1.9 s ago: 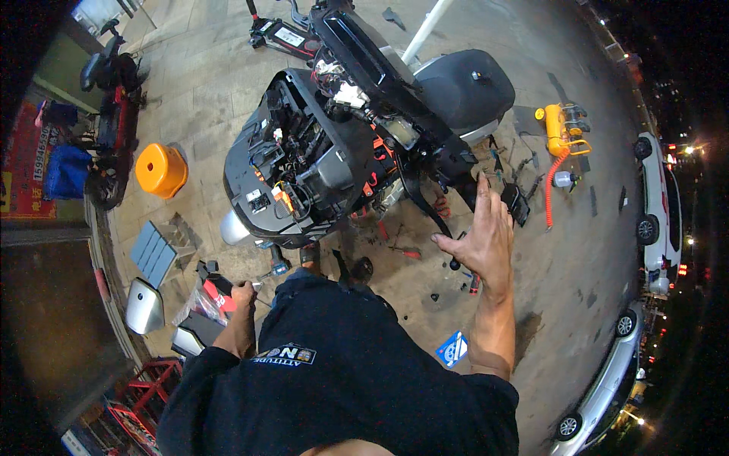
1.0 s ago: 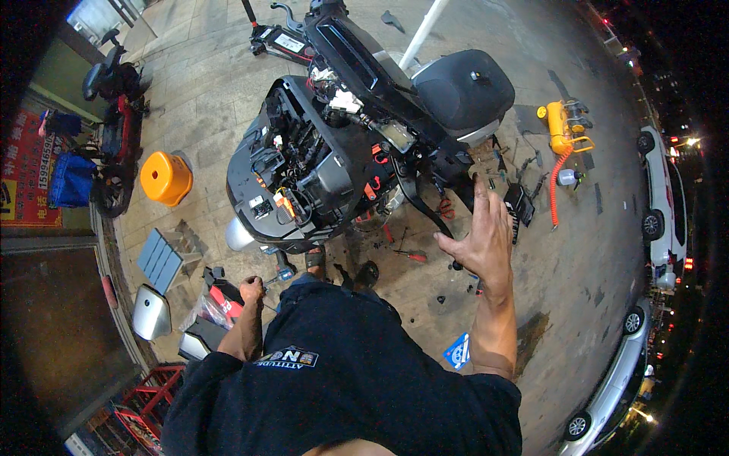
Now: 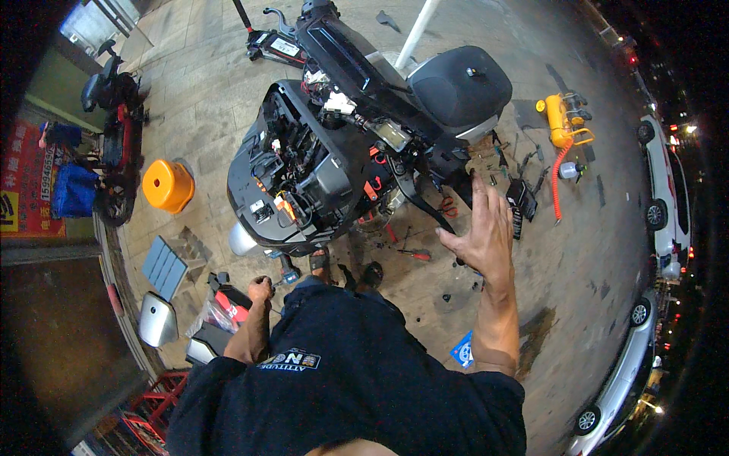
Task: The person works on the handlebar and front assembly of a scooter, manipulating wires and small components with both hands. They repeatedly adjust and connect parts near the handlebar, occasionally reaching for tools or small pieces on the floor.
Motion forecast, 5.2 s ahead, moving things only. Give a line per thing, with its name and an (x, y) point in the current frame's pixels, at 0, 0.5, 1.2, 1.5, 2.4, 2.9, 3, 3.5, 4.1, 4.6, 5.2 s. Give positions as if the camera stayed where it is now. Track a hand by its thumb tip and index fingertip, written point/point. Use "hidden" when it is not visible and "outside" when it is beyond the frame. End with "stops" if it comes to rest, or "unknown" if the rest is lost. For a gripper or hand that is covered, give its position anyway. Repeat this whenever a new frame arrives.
black brake fluid reservoir cap: (262, 213) (262, 213) (262, 213) (262, 213) (262, 214) (261, 215) (262, 211) (354, 233) (353, 256) (383, 178) (378, 146)
black brake lever: (421, 203) (423, 202) (430, 204) (423, 204) (418, 203) (417, 205) (418, 205) (458, 227) stops
left hand: (267, 276)/(267, 277) (266, 278)/(267, 279) (255, 272)/(254, 271) (240, 247)/(230, 240) (261, 227)/(256, 208) (258, 224)/(253, 206) (258, 223)/(256, 203) (335, 246)/(352, 218) (337, 266)/(361, 240) (355, 176)/(366, 163) (358, 135)/(361, 136)
right hand: (448, 231)/(479, 173) (447, 231)/(477, 172) (447, 233)/(477, 175) (449, 235)/(482, 178) (452, 239)/(485, 174) (441, 241)/(482, 170) (449, 239)/(485, 170) (378, 249)/(377, 229) (371, 266)/(377, 250) (389, 192)/(396, 183) (391, 177)/(389, 171)

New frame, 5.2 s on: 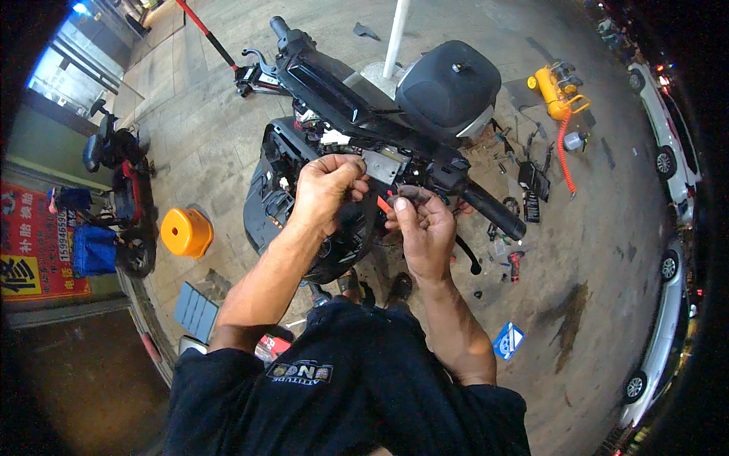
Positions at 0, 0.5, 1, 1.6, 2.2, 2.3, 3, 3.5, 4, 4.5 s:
black brake fluid reservoir cap: (380, 168) (373, 157) (367, 154) (372, 155) (379, 164) (387, 164) (390, 159) stops
black brake lever: (461, 243) (461, 243) (461, 243) (461, 243) (461, 243) (461, 243) (437, 222) (442, 217) (440, 223) (445, 223)
left hand: (359, 163)/(362, 162) (356, 151)/(357, 155) (354, 151)/(360, 154) (359, 151)/(358, 152) (359, 168)/(360, 153) (370, 182)/(380, 153) (379, 177)/(384, 148) (399, 163)/(383, 148) (392, 161)/(383, 148) (385, 159)/(380, 150)
right hand: (398, 198)/(395, 192) (397, 249)/(398, 234) (430, 258)/(432, 241) (399, 179)/(394, 161) (408, 175)/(400, 162) (408, 175)/(400, 160) (464, 247)/(489, 176) (474, 237)/(486, 176) (467, 243)/(485, 176) (466, 239)/(483, 177)

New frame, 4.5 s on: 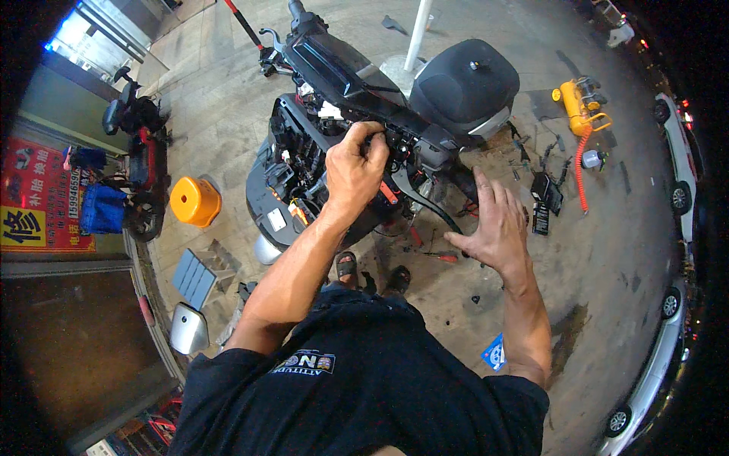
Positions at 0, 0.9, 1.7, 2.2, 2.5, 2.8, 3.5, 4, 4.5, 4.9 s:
black brake fluid reservoir cap: (383, 138) (380, 139) (380, 141) (381, 140) (382, 140) (381, 141) (380, 136) (379, 140) (388, 139) (396, 144)
left hand: (379, 137)/(376, 129) (379, 138)/(374, 126) (382, 142)/(376, 130) (387, 140)/(380, 129) (389, 143)/(383, 130) (386, 144)/(380, 129) (382, 127)/(379, 123) (373, 131)/(369, 139) (387, 130)/(386, 130) (396, 133)/(393, 133)
right hand: (457, 229)/(479, 166) (461, 223)/(476, 168) (459, 235)/(480, 166) (463, 225)/(478, 160) (460, 228)/(480, 166) (453, 227)/(477, 167) (450, 227)/(476, 160) (447, 226)/(474, 157) (439, 231)/(480, 159) (461, 219)/(484, 170)

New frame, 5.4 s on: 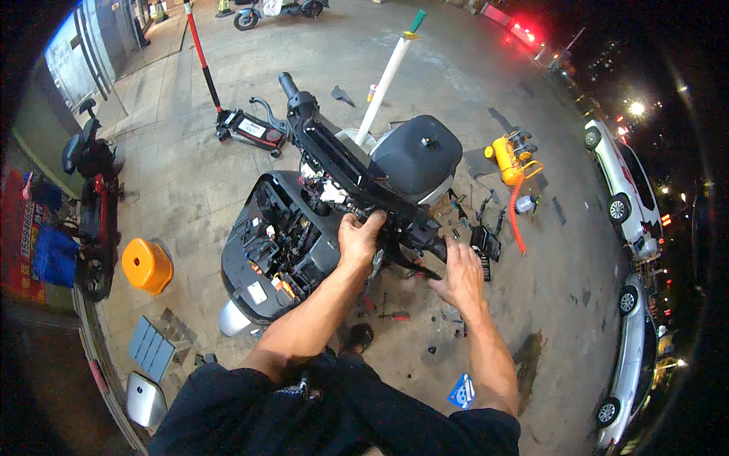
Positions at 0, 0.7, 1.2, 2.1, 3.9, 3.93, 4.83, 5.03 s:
left hand: (383, 212)/(372, 218) (380, 212)/(370, 212) (386, 211)/(384, 209) (385, 213)/(372, 211) (375, 213)/(365, 209) stops
right hand: (433, 281)/(450, 238) (431, 287)/(449, 233) (432, 285)/(448, 232) (439, 279)/(449, 231) (425, 282)/(439, 232) (425, 283)/(440, 231) (434, 282)/(447, 236) (423, 292)/(455, 240)

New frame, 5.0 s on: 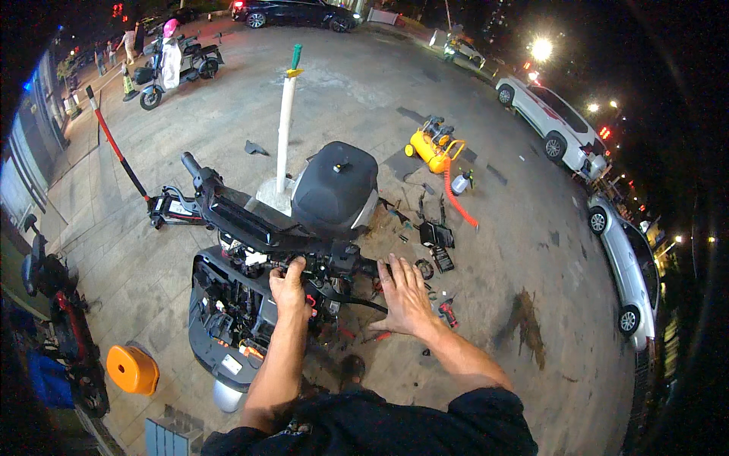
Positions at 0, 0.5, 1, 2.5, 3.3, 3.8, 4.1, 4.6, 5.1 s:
black brake lever: (351, 300) (350, 300) (351, 300) (360, 286) (351, 300) (345, 301) (346, 286) stops
left hand: (301, 258)/(293, 257) (300, 258)/(293, 255) (303, 256)/(295, 253) (310, 255)/(311, 248) (304, 257)/(305, 248) stops
right hand: (376, 311)/(384, 255) (375, 308)/(383, 259) (374, 312)/(383, 256) (383, 300)/(384, 252) (374, 306)/(379, 256) (367, 307)/(376, 259) (375, 282)/(372, 245) (374, 283)/(371, 250) (374, 281)/(370, 244)

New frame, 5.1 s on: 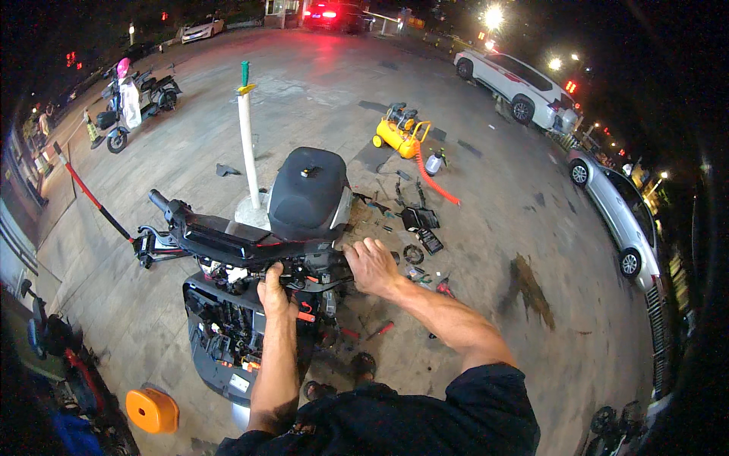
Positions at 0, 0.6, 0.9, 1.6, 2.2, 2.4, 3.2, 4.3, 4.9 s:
black brake fluid reservoir cap: (279, 270) (275, 271) (275, 270) (272, 271) (271, 273) (272, 272) (272, 272) (272, 283) (254, 294)
black brake lever: (325, 286) (327, 291) (326, 286) (324, 290) (327, 295) (325, 287) (326, 292) (334, 299) (334, 299)
left hand: (277, 264)/(279, 256) (273, 263)/(277, 257) (274, 263)/(277, 259) (274, 263)/(275, 255) (271, 264)/(275, 257) (272, 263)/(274, 257) (271, 264)/(274, 256) (269, 277)/(272, 272) (259, 289)/(258, 287)
right hand: (357, 275)/(344, 240) (354, 290)/(348, 243) (355, 276)/(347, 239) (352, 285)/(347, 242) (348, 295)/(349, 245) (356, 280)/(345, 240) (349, 292)/(346, 247) (365, 266)/(351, 293) (361, 266)/(344, 302)

